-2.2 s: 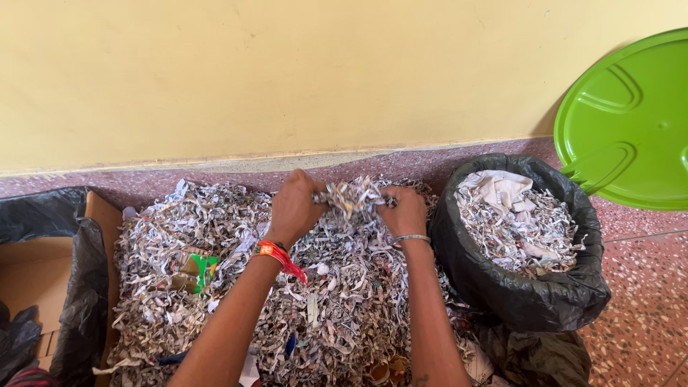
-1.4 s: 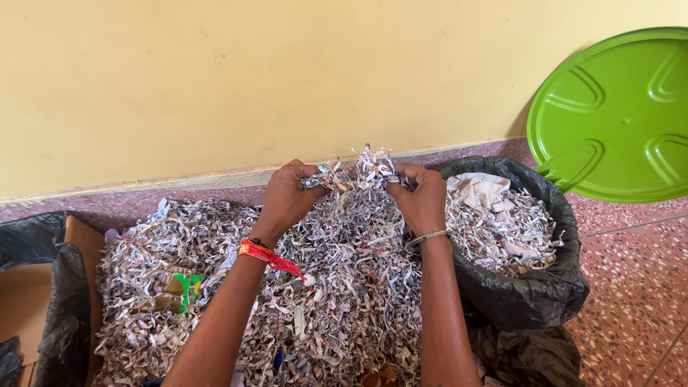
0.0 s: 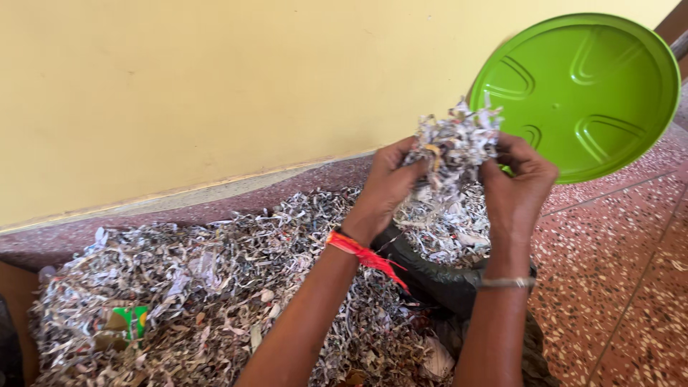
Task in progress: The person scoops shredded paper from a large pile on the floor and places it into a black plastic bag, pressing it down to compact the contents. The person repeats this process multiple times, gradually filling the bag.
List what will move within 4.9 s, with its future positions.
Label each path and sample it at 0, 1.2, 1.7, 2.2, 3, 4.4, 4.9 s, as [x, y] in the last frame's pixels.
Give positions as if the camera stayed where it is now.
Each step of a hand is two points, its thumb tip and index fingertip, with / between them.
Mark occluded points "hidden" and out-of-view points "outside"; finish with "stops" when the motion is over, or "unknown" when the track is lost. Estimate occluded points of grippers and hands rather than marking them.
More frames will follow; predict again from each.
clump of shredded paper: [456, 145] [421, 220] [424, 220] [435, 226] [443, 236] hidden hidden
left hand: [432, 160]/[441, 147] [385, 274]/[374, 267] [381, 180]/[385, 181] [438, 263]/[429, 255] [414, 233]/[404, 234] [387, 236]/[394, 207] [439, 248]/[439, 223]
right hand: [481, 157]/[486, 135] [407, 242]/[404, 218] [415, 235]/[412, 214] [447, 234]/[446, 219] [464, 251]/[452, 226] [450, 268]/[446, 216] [442, 266]/[442, 222]

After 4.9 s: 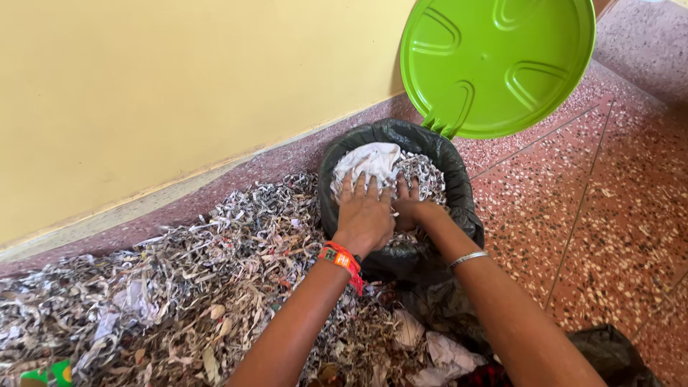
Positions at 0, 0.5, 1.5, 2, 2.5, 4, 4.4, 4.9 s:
left hand: [385, 219]/[383, 193] [390, 241]/[379, 215] [393, 245]/[378, 211] [365, 200]/[333, 164] [349, 203]/[332, 166] [209, 256]/[165, 216] [204, 280]/[179, 243] [191, 289]/[181, 267]
right hand: [394, 234]/[388, 189] [374, 188]/[359, 153] [379, 219]/[373, 176] [397, 234]/[371, 202] [407, 224]/[412, 155] [229, 267]/[215, 216] [229, 269]/[217, 225] [230, 253]/[215, 243]

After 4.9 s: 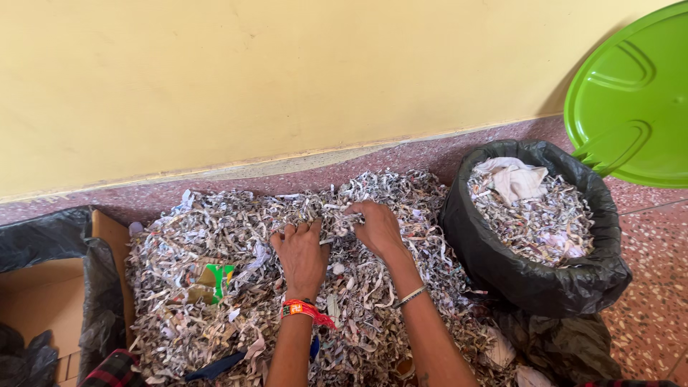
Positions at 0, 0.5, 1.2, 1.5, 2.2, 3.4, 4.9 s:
clump of shredded paper: [335, 218] [365, 207] [359, 230] [360, 217] [367, 216] [376, 174] [559, 213]
left hand: [322, 247]/[320, 226] [351, 216]/[346, 203] [335, 252]/[341, 235] [343, 239]/[340, 223] [346, 234]/[339, 207] [352, 190]/[348, 172] [533, 228]/[540, 204]
right hand: [358, 228]/[348, 215] [385, 211]/[382, 193] [377, 244]/[377, 226] [390, 231]/[379, 218] [394, 227]/[393, 202] [406, 188]/[400, 158] [575, 230]/[584, 200]

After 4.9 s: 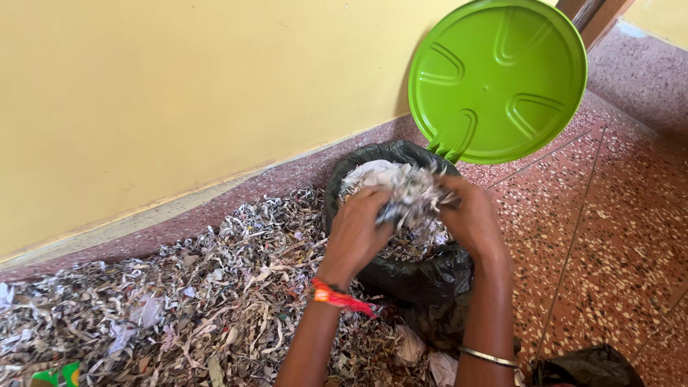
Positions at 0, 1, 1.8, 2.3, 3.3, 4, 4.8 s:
clump of shredded paper: [412, 199] [395, 217] [411, 220] [401, 221] [396, 223] [395, 213] [395, 213]
left hand: [391, 220]/[391, 196] [331, 202]/[333, 185] [372, 234]/[361, 246] [377, 240]/[369, 232] [351, 231]/[336, 204] [217, 235]/[161, 202] [187, 266]/[183, 263]
right hand: [430, 210]/[432, 181] [385, 245]/[380, 222] [440, 209]/[439, 191] [399, 244]/[400, 224] [404, 243]/[411, 204] [261, 261]/[266, 194] [240, 256]/[238, 245]

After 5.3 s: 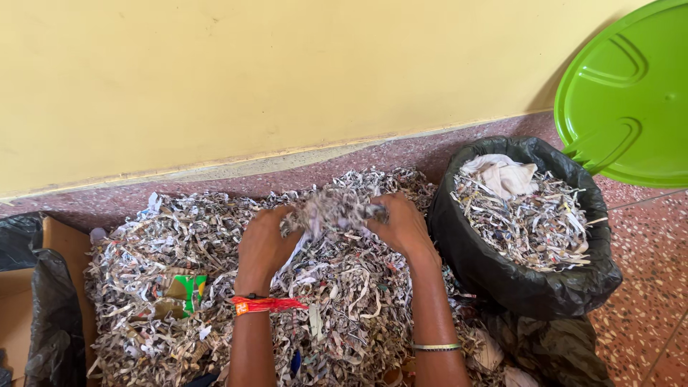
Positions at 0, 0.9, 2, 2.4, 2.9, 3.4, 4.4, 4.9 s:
clump of shredded paper: [331, 212] [314, 205] [252, 181] [180, 205] [281, 215] [281, 230] [404, 183] [525, 166]
left hand: [300, 231]/[291, 205] [282, 219]/[279, 200] [238, 200]/[227, 174] [170, 210]/[174, 192] [241, 227]/[234, 211] [244, 233]/[237, 212] [349, 195]/[347, 169] [451, 178]/[452, 153]
right hand: [367, 223]/[373, 203] [350, 231]/[347, 213] [267, 197]/[257, 170] [177, 206]/[166, 194] [311, 252]/[325, 218] [326, 241]/[319, 232] [452, 179]/[453, 166] [575, 178]/[582, 159]

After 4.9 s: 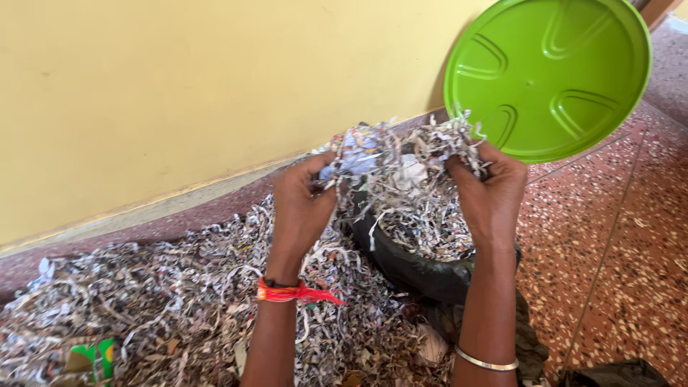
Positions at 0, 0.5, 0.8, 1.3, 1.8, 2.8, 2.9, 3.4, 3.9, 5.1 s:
clump of shredded paper: [400, 159] [462, 132] [417, 186] [412, 189] [420, 193] [424, 185] [425, 185] [424, 192] stops
left hand: [342, 182]/[339, 157] [410, 163]/[403, 135] [392, 190]/[388, 163] [414, 232]/[388, 196] [420, 248]/[387, 194] [419, 236]/[395, 201] [420, 237]/[394, 203] [424, 234]/[395, 210] [422, 232]/[396, 210] [416, 228]/[392, 228]
right hand: [449, 160]/[450, 142] [494, 143]/[498, 126] [421, 196]/[433, 169] [415, 216]/[428, 192] [437, 222]/[431, 194] [411, 233]/[390, 201] [413, 233]/[391, 198] [443, 167]/[445, 138] [425, 202]/[399, 192] [432, 209]/[435, 184]

